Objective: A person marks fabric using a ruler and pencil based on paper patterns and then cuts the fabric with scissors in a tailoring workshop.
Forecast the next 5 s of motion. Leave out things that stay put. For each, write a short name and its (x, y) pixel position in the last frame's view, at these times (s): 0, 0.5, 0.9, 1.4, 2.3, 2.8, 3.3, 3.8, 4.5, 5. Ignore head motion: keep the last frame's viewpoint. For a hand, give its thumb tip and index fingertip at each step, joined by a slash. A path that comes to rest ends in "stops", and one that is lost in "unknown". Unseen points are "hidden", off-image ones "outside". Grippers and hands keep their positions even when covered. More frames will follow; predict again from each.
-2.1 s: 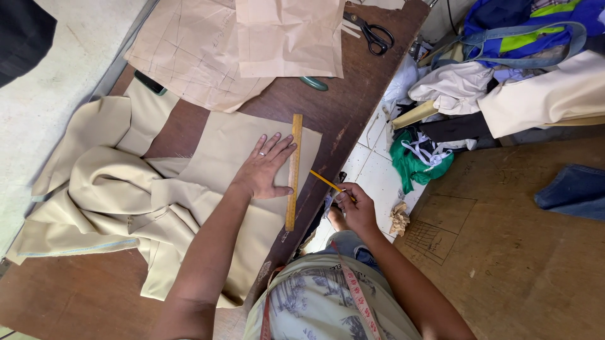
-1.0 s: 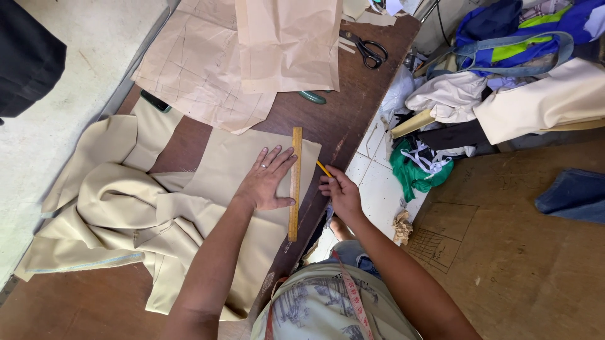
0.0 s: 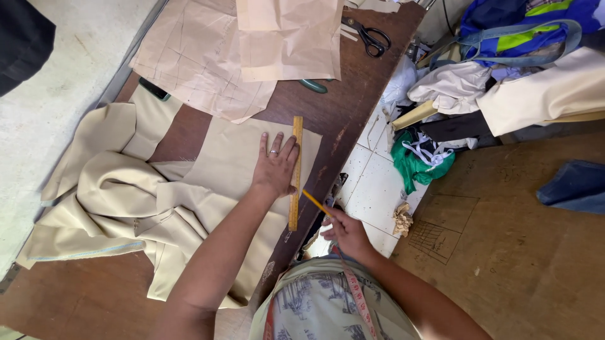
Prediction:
yellow wooden ruler: (295, 174) (287, 171) (286, 171) (286, 161) (264, 175) stops
yellow pencil: (320, 206) (381, 206) (365, 145) (310, 137) (273, 127) (266, 127) (324, 120) (324, 120) (318, 154) (322, 146)
left hand: (296, 192)/(296, 147) (305, 176)/(296, 166) (298, 168)/(297, 173) (294, 163)/(293, 168) (257, 166)/(241, 149) (262, 167)/(241, 147) (298, 152)/(293, 147) (303, 151)/(283, 134) (291, 172)/(285, 149) (297, 174)/(284, 149)
right hand: (333, 219)/(325, 206) (380, 222)/(381, 204) (372, 147)/(358, 136) (308, 152)/(297, 144) (258, 142)/(252, 139) (256, 143)/(254, 147) (308, 136)/(307, 137) (306, 129)/(304, 130) (304, 167)/(301, 167) (307, 160)/(305, 161)

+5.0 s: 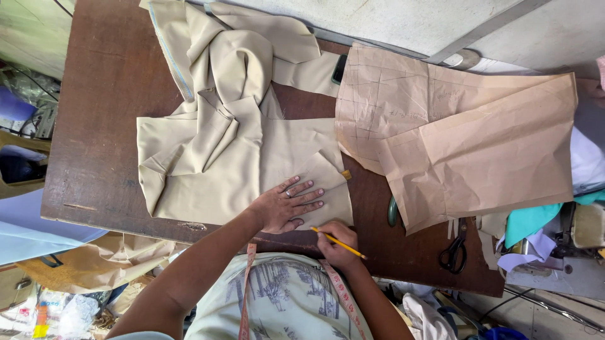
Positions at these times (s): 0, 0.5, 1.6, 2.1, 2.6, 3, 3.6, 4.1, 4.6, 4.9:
yellow wooden ruler: (298, 200) (298, 200) (298, 200) (298, 200) (298, 200) (298, 200) (298, 200) (298, 200) (389, 189) (414, 168)
yellow pencil: (338, 243) (349, 238) (362, 204) (309, 176) (327, 167) (331, 173) (353, 166) (366, 173) (408, 207) (409, 244)
left hand: (301, 224)/(323, 204) (300, 227)/(323, 204) (296, 224)/(300, 209) (297, 230)/(296, 200) (296, 230)/(297, 199) (310, 224)/(308, 192) (333, 210)/(330, 179) (318, 194)/(322, 173) (320, 218)/(314, 212) (286, 233)/(287, 230)
right hand: (319, 231)/(317, 229) (335, 223)/(334, 220) (339, 196)/(337, 195) (293, 186)/(290, 187) (307, 169)/(304, 170) (311, 178)/(308, 176) (334, 166)/(331, 165) (357, 160)/(348, 154) (405, 203)/(405, 197) (394, 227)/(408, 222)

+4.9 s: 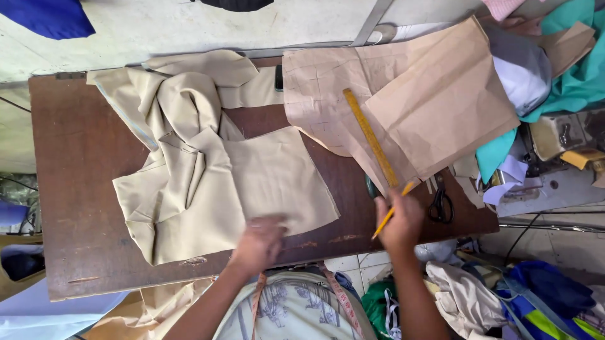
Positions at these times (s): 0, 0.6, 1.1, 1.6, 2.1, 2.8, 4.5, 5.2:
yellow wooden ruler: (372, 142) (350, 139) stops
yellow pencil: (392, 211) (339, 211) (252, 250) (192, 147) (377, 231) (376, 245) (436, 302) (301, 240)
beige fabric piece with curved cut edge: (225, 196) (229, 200) (181, 224) (50, 244) (66, 147) (136, 184) (136, 184) (143, 172)
beige fabric piece with blue selvedge stripe: (170, 106) (170, 106) (170, 106) (181, 132) (279, 196) (286, 220) outside (208, 209)
left hand: (279, 237)/(279, 235) (173, 217)/(148, 203) (131, 262)/(107, 245) (138, 227)/(98, 211) (39, 132)/outside (242, 221)/(251, 204) unknown
right hand: (374, 200)/(384, 192) (328, 208)/(334, 206) (240, 241)/(240, 241) (180, 157)/(190, 137) (371, 213)/(369, 213) (353, 248)/(367, 231) (311, 238)/(311, 246) (269, 230)/(278, 229)

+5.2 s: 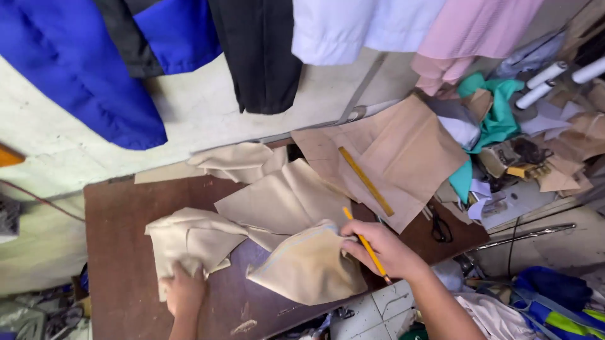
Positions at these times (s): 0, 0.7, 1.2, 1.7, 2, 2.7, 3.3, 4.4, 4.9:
yellow pencil: (367, 246) (475, 245) (440, 41) (487, 216) (374, 256) (361, 274) (342, 237) (332, 212) (385, 195)
beige fabric piece with curved cut edge: (191, 246) (155, 208) stops
beige fabric piece with blue selvedge stripe: (298, 236) (319, 264) (236, 167) (245, 254) (256, 226) (256, 233) (251, 225) (251, 220) (249, 219)
left hand: (199, 265)/(178, 264) (317, 331)/(306, 331) (122, 139)/(95, 124) outside outside/(184, 326) outside (186, 283)/(181, 278) (180, 268)/(167, 276) (284, 262)/(272, 238)
right hand: (342, 244)/(347, 243) (466, 256)/(483, 267) (400, 48)/(422, 32) (491, 265)/(460, 215) (356, 255)/(351, 250) (355, 268)/(345, 267) (329, 239)/(329, 235) (321, 215)/(320, 205) (374, 196)/(380, 187)

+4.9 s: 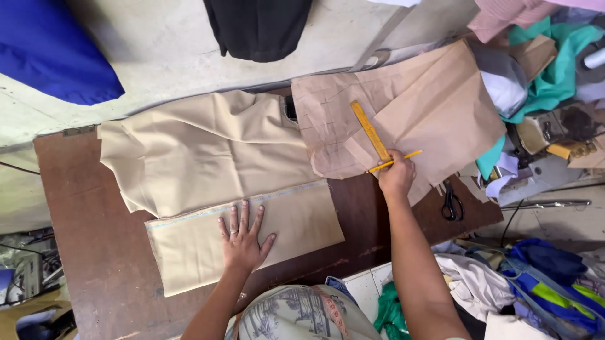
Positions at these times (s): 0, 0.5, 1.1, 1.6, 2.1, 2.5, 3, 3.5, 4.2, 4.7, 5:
yellow wooden ruler: (376, 142) (284, 234) (294, 228) (285, 231) stops
yellow pencil: (393, 161) (320, 222) (353, 206) stops
black tailor's scissors: (451, 201) (451, 201) (451, 201) (448, 196) (413, 289) (254, 339) (222, 312) (216, 311) (208, 300) (201, 292) (199, 287)
left hand: (275, 235)/(263, 207) (270, 244)/(270, 232) (269, 241)/(268, 233) (295, 273)/(295, 268) (222, 286)/(221, 280) (215, 287)/(206, 280) (212, 288)/(208, 280) stops
right hand: (381, 163)/(390, 154) (318, 223)/(309, 215) (405, 206)/(410, 213) (447, 206)/(455, 203) (395, 299)/(395, 302) outside (217, 320)/(226, 334) (212, 321)/(223, 333) (209, 303)/(219, 318) (205, 289)/(214, 305) (205, 284)/(212, 302)

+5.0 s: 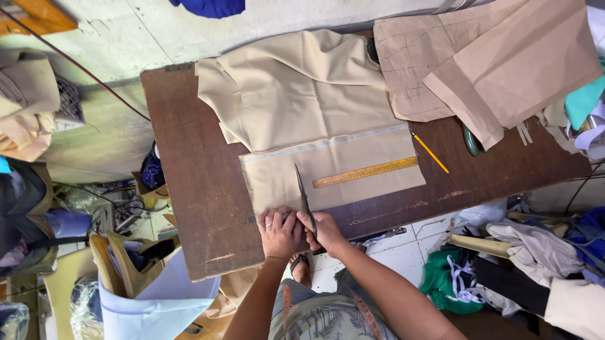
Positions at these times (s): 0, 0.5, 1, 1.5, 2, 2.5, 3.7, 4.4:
black tailor's scissors: (306, 204) (303, 191) (304, 189) (418, 214) (482, 174) (479, 167) stops
beige fabric piece with curved cut edge: (216, 100) (216, 100) (216, 100) (216, 100) (165, 96) (200, 127) (232, 48) (290, 14)
left hand: (298, 219)/(296, 213) (300, 219)/(297, 213) (297, 219)/(296, 213) (234, 120)/(204, 120) (142, 75)/(145, 75) (185, 90)/(197, 101) (117, 91)/(106, 79) outside
right hand: (298, 211)/(304, 230) (293, 198)/(300, 216) (291, 201)/(297, 213) (398, 224)/(415, 236) (454, 186)/(481, 187) (433, 176)/(425, 166) outside outside

